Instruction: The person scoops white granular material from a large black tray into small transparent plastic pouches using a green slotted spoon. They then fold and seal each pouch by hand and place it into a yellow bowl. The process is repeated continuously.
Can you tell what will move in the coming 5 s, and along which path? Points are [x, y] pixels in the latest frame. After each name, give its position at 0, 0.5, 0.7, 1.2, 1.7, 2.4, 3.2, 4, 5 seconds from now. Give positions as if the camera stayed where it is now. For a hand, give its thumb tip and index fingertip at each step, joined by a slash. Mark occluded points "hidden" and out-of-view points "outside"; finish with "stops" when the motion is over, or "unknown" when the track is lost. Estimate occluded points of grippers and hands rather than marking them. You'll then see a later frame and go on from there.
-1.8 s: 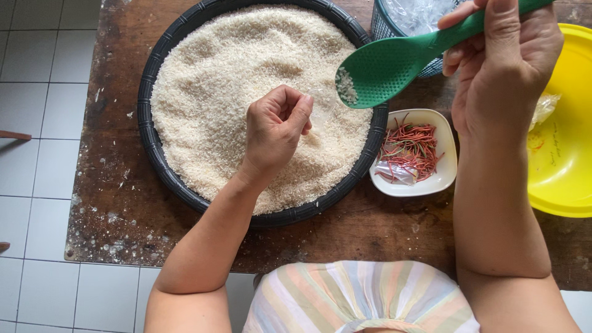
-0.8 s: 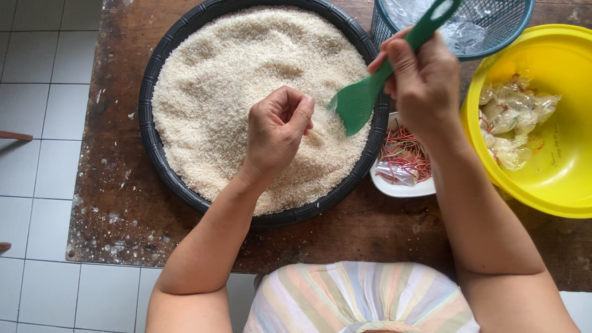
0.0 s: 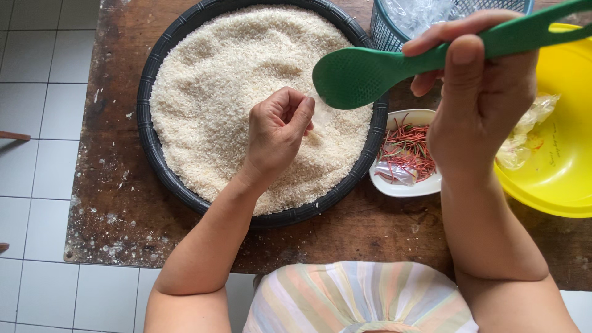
green slotted spoon: [402, 65] [378, 78] [380, 78] [423, 56] [413, 58] [386, 73] [401, 58] [399, 53] [364, 80]
right hand: [471, 61]/[455, 56] [396, 43]/[390, 48] [397, 41]/[390, 51] [496, 2]/[472, 23] [471, 45]/[456, 41] [421, 21]/[410, 37] [471, 47]/[454, 39] [458, 10]/[440, 19] [377, 45]/[373, 55]

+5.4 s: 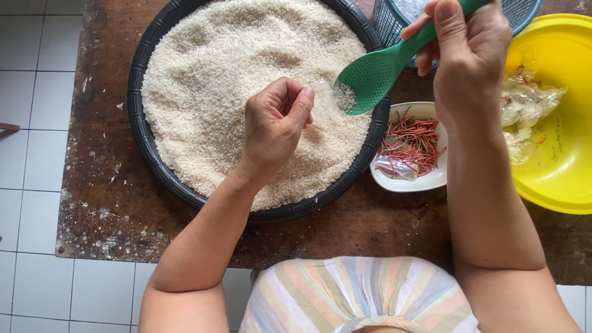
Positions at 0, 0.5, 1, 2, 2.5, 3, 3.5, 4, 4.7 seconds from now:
green slotted spoon: [398, 57] [423, 41] [415, 45] [430, 37] [405, 30] [375, 47] [411, 26] [416, 44] [392, 56]
small transparent plastic pouch: [319, 105] [318, 106] [318, 106] [317, 107] [313, 97] [312, 92] [313, 102] [310, 97] [313, 96]
left hand: [310, 91]/[312, 106] [311, 91]/[311, 107] [310, 91]/[310, 106] [309, 91]/[310, 107] [299, 83]/[301, 100] stops
right hand: [448, 4]/[431, 18] [515, 7]/[488, 21] [476, 9]/[456, 13] outside/[497, 14] [468, 15]/[449, 17] [414, 17]/[403, 25] [499, 3]/outside [483, 10]/[464, 19] [443, 1]/[427, 18]

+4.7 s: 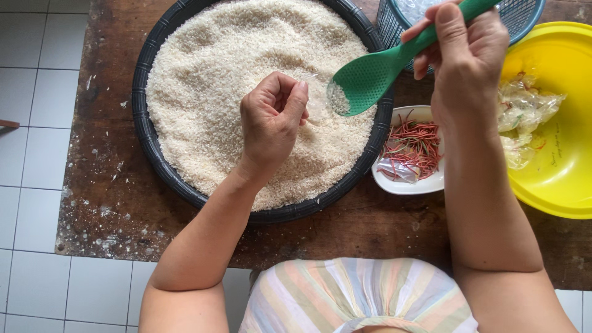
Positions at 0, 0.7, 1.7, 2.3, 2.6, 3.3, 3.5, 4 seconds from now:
green slotted spoon: [396, 59] [408, 49] [395, 60] [404, 54] [415, 48] [391, 62] [418, 47] [413, 48]
right hand: [447, 6]/[431, 23] [488, 39]/[465, 37] [448, 5]/[433, 22] [491, 40]/[470, 31] [482, 4]/[463, 16] [436, 8]/[425, 22] outside/[465, 15] [497, 35]/[476, 35]

